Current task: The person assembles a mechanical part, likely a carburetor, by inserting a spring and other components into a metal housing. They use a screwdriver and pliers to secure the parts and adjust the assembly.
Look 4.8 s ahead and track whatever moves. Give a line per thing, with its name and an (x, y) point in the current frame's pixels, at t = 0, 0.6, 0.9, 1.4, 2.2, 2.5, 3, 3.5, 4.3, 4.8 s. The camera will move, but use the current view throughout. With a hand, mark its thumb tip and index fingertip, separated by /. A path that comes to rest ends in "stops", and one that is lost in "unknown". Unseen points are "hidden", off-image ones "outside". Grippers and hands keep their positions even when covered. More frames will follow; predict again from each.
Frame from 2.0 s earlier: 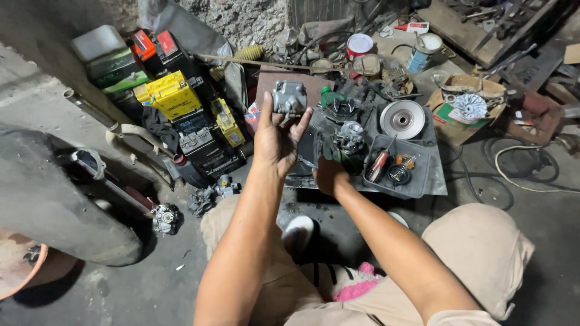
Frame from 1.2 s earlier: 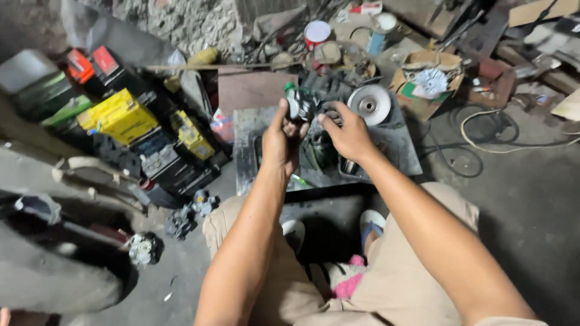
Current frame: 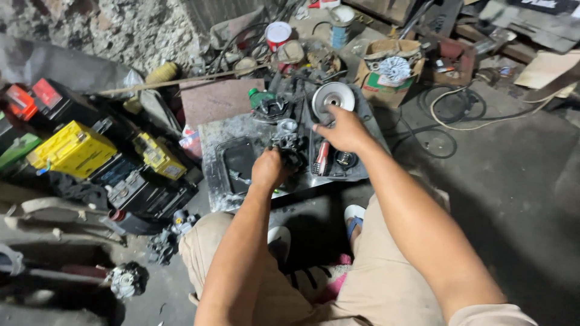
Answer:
orange carburetor float: (349, 146) (349, 146) (349, 146) (349, 146) (349, 146) (349, 146) (349, 146) (349, 146) (349, 132) (348, 120)
left hand: (287, 169)/(276, 154) (283, 171)/(269, 147) (294, 175)/(268, 149) (288, 172)/(268, 153) (289, 177)/(287, 172) (287, 167)/(283, 180) (276, 158)/(275, 158) (274, 156)/(264, 144) (274, 152)/(256, 137) (284, 133)/(269, 121)
right hand: (317, 129)/(320, 113) (338, 124)/(340, 111) (353, 121)/(353, 114) (362, 131)/(367, 126) (363, 125)/(368, 124) (360, 127)/(364, 125) (360, 129)/(363, 127) (360, 137)/(363, 134) (348, 145)/(360, 143) (342, 134)/(355, 117)

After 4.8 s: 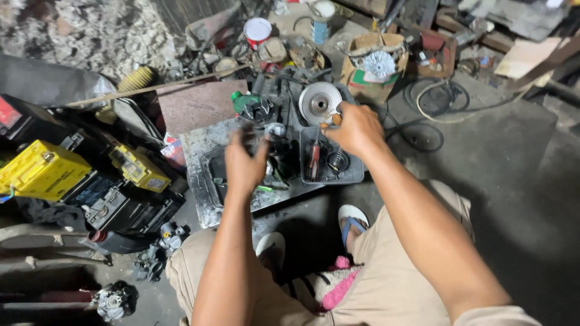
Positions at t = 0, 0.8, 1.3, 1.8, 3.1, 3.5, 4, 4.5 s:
orange carburetor float: (333, 119) (312, 127) (305, 132) (303, 135) (297, 137) (298, 137) (295, 132) (293, 130)
left hand: (268, 137)/(252, 125) (296, 138)/(293, 126) (300, 137)/(300, 128) (296, 135)/(297, 130) (291, 137)/(293, 133) (291, 135)/(291, 133) (284, 128)/(288, 125) (294, 138)/(286, 124)
right hand: (329, 134)/(340, 116) (314, 140)/(323, 115) (303, 150)/(311, 121) (302, 153)/(301, 123) (319, 152)/(320, 153) (319, 150)/(321, 150) (310, 150)/(313, 147) (309, 113)/(308, 105)

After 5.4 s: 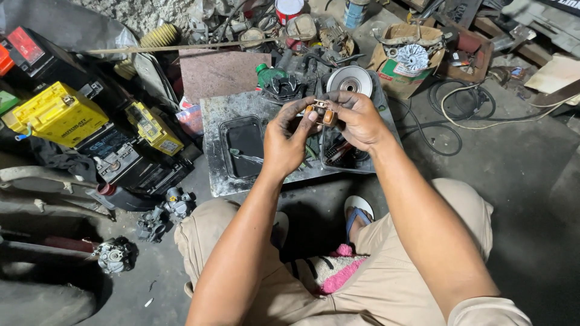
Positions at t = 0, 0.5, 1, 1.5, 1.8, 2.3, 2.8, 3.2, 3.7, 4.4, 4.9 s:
orange carburetor float: (321, 113) (321, 115) (320, 116) (321, 116) (320, 115) (321, 116) (319, 115) (303, 103) (302, 104) (312, 98) (322, 99)
left hand: (313, 113)/(313, 98) (314, 115)/(313, 98) (313, 114)/(312, 100) (314, 114)/(314, 99) (312, 114)/(312, 97) (313, 115)/(311, 99) (312, 116)/(311, 100) (297, 107)/(292, 92) (300, 109)/(293, 93) (265, 94)/(269, 91) (304, 138)/(284, 108)
right hand: (326, 103)/(323, 99) (328, 104)/(324, 101) (328, 106)/(324, 104) (327, 106)/(325, 102) (327, 103)/(324, 101) (328, 107)/(326, 103) (325, 110)/(324, 106) (317, 109)/(321, 84) (308, 118)/(313, 94) (320, 108)/(328, 84) (330, 108)/(336, 83)

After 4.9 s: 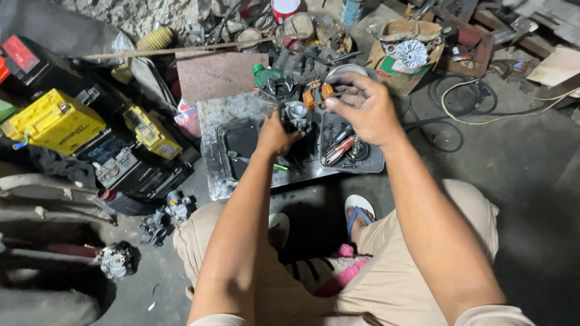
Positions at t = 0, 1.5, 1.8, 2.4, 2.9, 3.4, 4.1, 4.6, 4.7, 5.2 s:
metal carburetor body: (296, 119) (310, 115) (309, 115) (311, 97) (320, 102) stops
orange carburetor float: (318, 95) (330, 93) (332, 93) (333, 82) (321, 89) (320, 89) stops
left hand: (302, 134)/(282, 105) (317, 134)/(306, 104) (315, 132)/(299, 103) (300, 84)/(297, 90) (297, 89)/(305, 97) (296, 81)/(302, 88) (294, 87)/(301, 91) (295, 85)/(302, 90) (295, 86)/(302, 91) (302, 88)/(305, 87)
right hand: (326, 104)/(331, 79) (327, 112)/(337, 80) (328, 111)/(338, 79) (330, 104)/(344, 66) (321, 110)/(328, 70) (319, 110)/(324, 72) (316, 111)/(320, 77) stops

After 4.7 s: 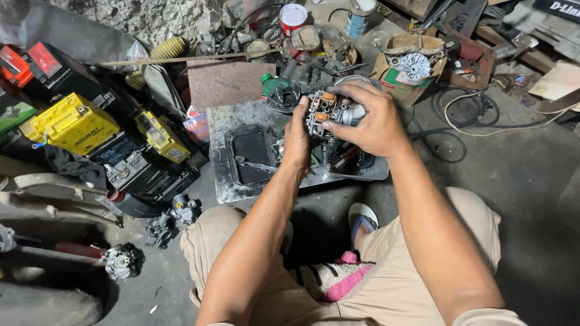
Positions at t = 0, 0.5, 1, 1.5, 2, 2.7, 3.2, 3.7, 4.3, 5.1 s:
left hand: (303, 98)/(309, 103) (309, 100)/(312, 99) (310, 102)/(314, 101) (298, 101)/(314, 98) (319, 109)/(320, 102) (319, 112)/(323, 103) (310, 108)/(317, 104) (301, 107)/(307, 108) (306, 106)/(308, 106) (307, 104)/(308, 101)
right hand: (325, 123)/(330, 92) (327, 124)/(330, 92) (322, 126)/(323, 94) (326, 122)/(322, 98) (326, 124)/(324, 98) (326, 129)/(325, 105) (321, 128)/(321, 97) (325, 122)/(325, 96) (347, 136)/(343, 128) (328, 144)/(332, 145)

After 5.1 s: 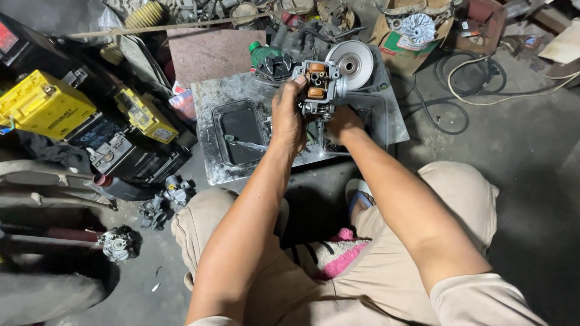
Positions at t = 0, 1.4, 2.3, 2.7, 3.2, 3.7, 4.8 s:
red-handled screwdriver: hidden hidden (351, 132) (346, 126) (347, 125) (340, 124) (337, 122)
coil spring on black diaphragm: hidden hidden (363, 140) (353, 136) (355, 135) (351, 137) (350, 135)
right hand: (326, 120)/(330, 121) (346, 120)/(351, 122) (388, 111)/(402, 106) (386, 115)/(397, 110) (372, 115)/(372, 112) (355, 121)/(356, 119) (353, 115)/(357, 106)

